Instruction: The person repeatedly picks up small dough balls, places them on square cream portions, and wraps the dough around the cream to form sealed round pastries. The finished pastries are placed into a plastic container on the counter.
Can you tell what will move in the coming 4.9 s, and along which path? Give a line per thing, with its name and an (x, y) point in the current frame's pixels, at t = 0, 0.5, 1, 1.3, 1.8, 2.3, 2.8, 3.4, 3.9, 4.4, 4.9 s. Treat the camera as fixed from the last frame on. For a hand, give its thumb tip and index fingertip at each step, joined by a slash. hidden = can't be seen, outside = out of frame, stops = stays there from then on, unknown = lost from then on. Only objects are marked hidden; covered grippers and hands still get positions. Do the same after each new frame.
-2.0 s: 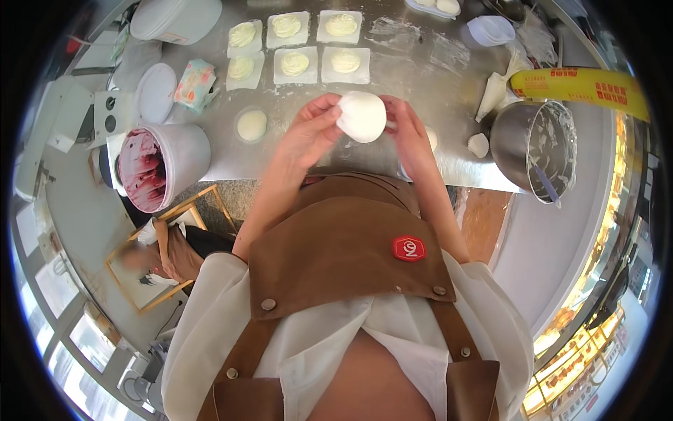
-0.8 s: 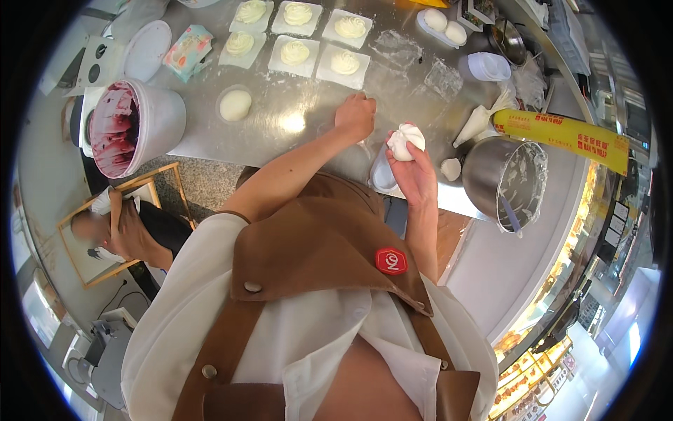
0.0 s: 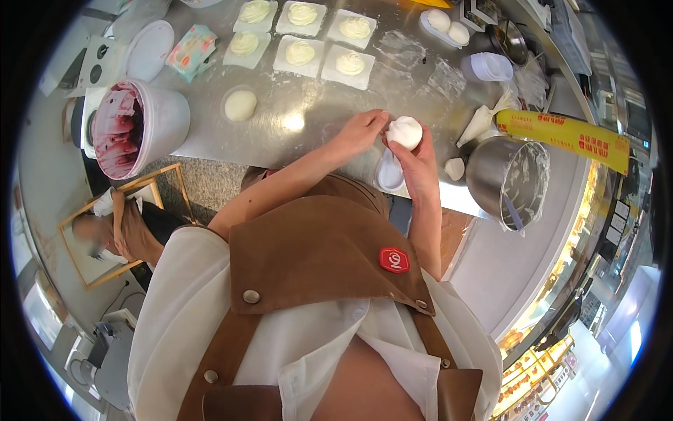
round white mochi pastry: (405, 133) (399, 134) (394, 137) (392, 139) (390, 152) (385, 187) (388, 182) (395, 178) (395, 175) (389, 169) (391, 169)
two-compartment plastic tray: (390, 172) (390, 172) (390, 172) (390, 172) (390, 172) (390, 172) (390, 172) (390, 172) (390, 172) (390, 172) (406, 160)
small clear plastic cup: (383, 129) (393, 129) (391, 135) (390, 139) (388, 155) (384, 189) (386, 183) (393, 179) (393, 176) (387, 170) (388, 170)
left hand: (385, 113)/(396, 123) (384, 115)/(393, 123) (381, 118)/(396, 126) (384, 119)/(398, 129) (385, 130)/(399, 140) (388, 171)/(392, 178) (393, 170)/(395, 173) (398, 166)/(398, 164) (393, 171)/(389, 159) (387, 162)/(380, 152) (385, 141)/(387, 132)
right hand: (392, 143)/(408, 118) (383, 141)/(404, 120) (385, 149)/(406, 125) (385, 149)/(405, 122) (407, 164)/(425, 150) (396, 191)/(393, 186) (397, 184)/(394, 180) (405, 180)/(402, 176) (402, 178)/(403, 173) (396, 172)/(399, 171) (417, 167)/(411, 167)

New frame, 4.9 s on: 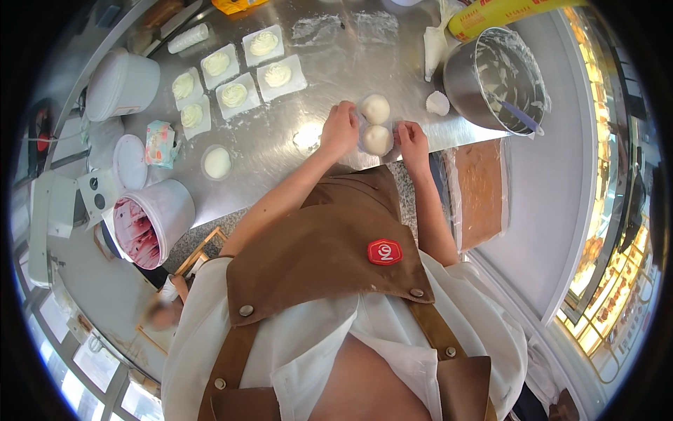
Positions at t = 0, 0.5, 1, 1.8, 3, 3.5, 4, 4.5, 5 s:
left hand: (355, 118)/(354, 108) (358, 108)/(362, 100) (365, 123)/(373, 95) (368, 122)/(372, 99) (358, 141)/(356, 143) (365, 152)/(367, 156) (375, 135)/(377, 141) stops
right hand: (401, 123)/(397, 126) (395, 112)/(397, 113) (392, 127)/(393, 103) (389, 126)/(388, 103) (383, 151)/(399, 114) (366, 115)/(371, 90) (374, 111)/(380, 92) (374, 111)/(380, 96) (375, 109)/(381, 98)

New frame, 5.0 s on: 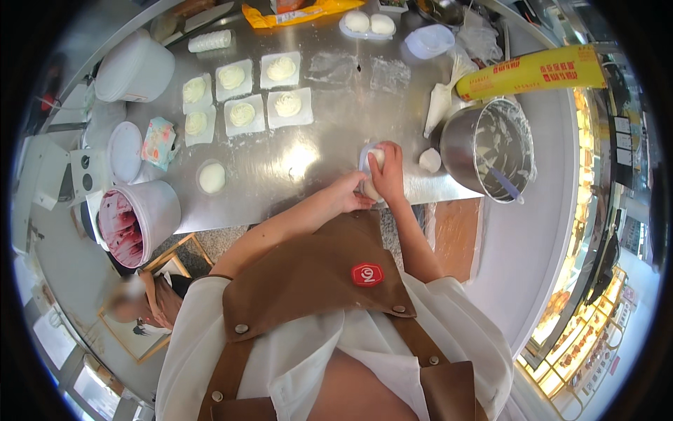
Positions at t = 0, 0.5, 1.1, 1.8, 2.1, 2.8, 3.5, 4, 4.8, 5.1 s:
round white mochi pastry: (371, 189) (387, 187) (392, 182) stops
round white mochi pastry: (375, 159) (389, 154) stops
two-compartment plastic tray: (371, 173) (385, 170) (392, 169) stops
white dough wrapper with cream filling: (289, 106) (289, 106) (288, 107) (315, 160) (317, 162) (294, 164) stops
left hand: (368, 176)/(365, 184) (380, 180)/(380, 187) (281, 136)/(282, 132) (295, 169)/(293, 164) (296, 160)/(293, 153) (250, 172)/(246, 168) (282, 171)/(274, 166) (262, 179)/(254, 177) (284, 165)/(281, 164) (295, 162)/(293, 156)
right hand: (372, 156)/(380, 146) (386, 150)/(392, 138) (314, 118)/(322, 114) (350, 157)/(353, 154) (347, 155)/(352, 156) (358, 154)/(359, 153) (319, 148)/(321, 142) (350, 141)/(353, 139) (319, 151)/(322, 153) (304, 161)/(308, 159)

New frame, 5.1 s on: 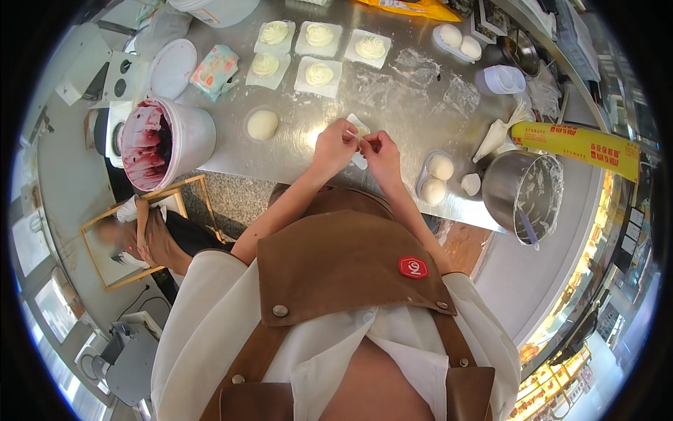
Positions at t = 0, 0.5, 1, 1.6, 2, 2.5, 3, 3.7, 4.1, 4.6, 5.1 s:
white dough wrapper with cream filling: (359, 140) (357, 138) (355, 139) (359, 151) (356, 142) (354, 137) (356, 147) (354, 147) (356, 150) (362, 152) (369, 153)
left hand: (353, 140)/(352, 133) (346, 116)/(345, 111) (340, 112)/(340, 108) (358, 144)/(358, 138) (344, 136)/(342, 131) (333, 131)/(330, 128) (354, 144)/(352, 141) (339, 131)/(341, 127) (346, 135)/(345, 133) (353, 140)/(352, 139) (368, 149)/(369, 144)
right hand: (362, 141)/(365, 141) (365, 146)/(368, 145) (367, 155)/(370, 154) (369, 142)/(371, 138) (377, 156)/(381, 151) (389, 150)/(393, 148) (362, 147)/(361, 138) (365, 146)/(367, 147) (369, 148)/(370, 150) (377, 153)/(378, 153) (376, 149)/(380, 141)

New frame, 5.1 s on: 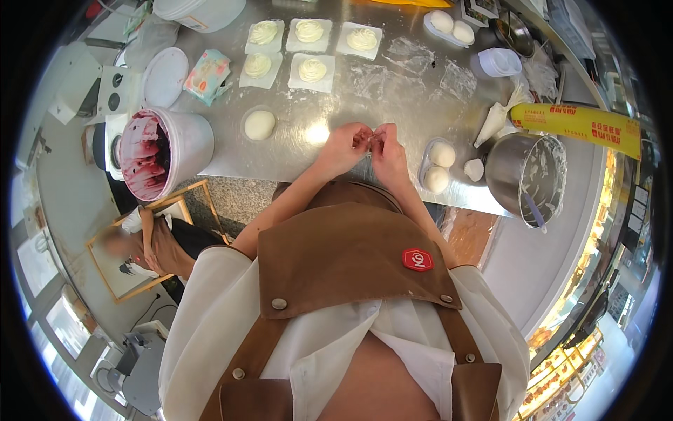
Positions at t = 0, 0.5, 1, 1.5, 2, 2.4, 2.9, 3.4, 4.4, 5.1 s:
white dough wrapper with cream filling: (369, 145) (372, 141) (364, 140) (358, 133) (365, 133) (364, 140) (363, 144) (364, 141) (352, 128) (361, 132)
left hand: (368, 141)/(368, 136) (367, 140)/(365, 138) (361, 133)/(358, 134) (341, 122)/(339, 123) (358, 138)/(357, 134) (357, 142)/(356, 138) (358, 144)/(357, 141) (360, 139)/(359, 134) (339, 114)/(337, 114) (355, 134)/(354, 132)
right hand: (376, 141)/(379, 132) (386, 143)/(386, 133) (373, 148)/(370, 145) (385, 144)/(387, 148) (365, 140)/(361, 142) (377, 139)/(373, 139) (371, 128)/(371, 127) (368, 133)/(367, 133) (368, 150)/(363, 156) (360, 136)/(353, 145)

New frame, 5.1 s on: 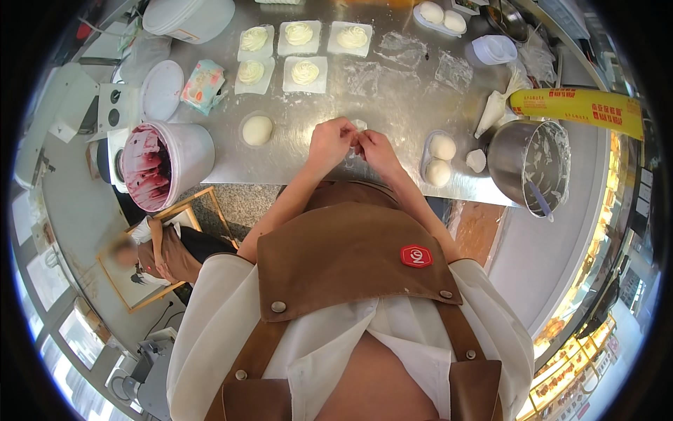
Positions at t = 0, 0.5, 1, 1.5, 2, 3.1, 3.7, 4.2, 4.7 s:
left hand: (352, 133)/(351, 131) (352, 133)/(351, 132) (354, 130)/(352, 126) (349, 129)/(353, 128) (359, 136)/(357, 133) (358, 139)/(356, 136) (344, 107)/(361, 109) (352, 107)/(368, 112) (343, 107)/(364, 115)
right hand: (358, 134)/(351, 144) (362, 140)/(359, 137) (355, 136)/(363, 134) (362, 131)/(366, 133) (367, 129)/(366, 130) (364, 137)/(368, 138) (373, 124)/(374, 128) (371, 124)/(375, 127) (380, 122)/(383, 122)

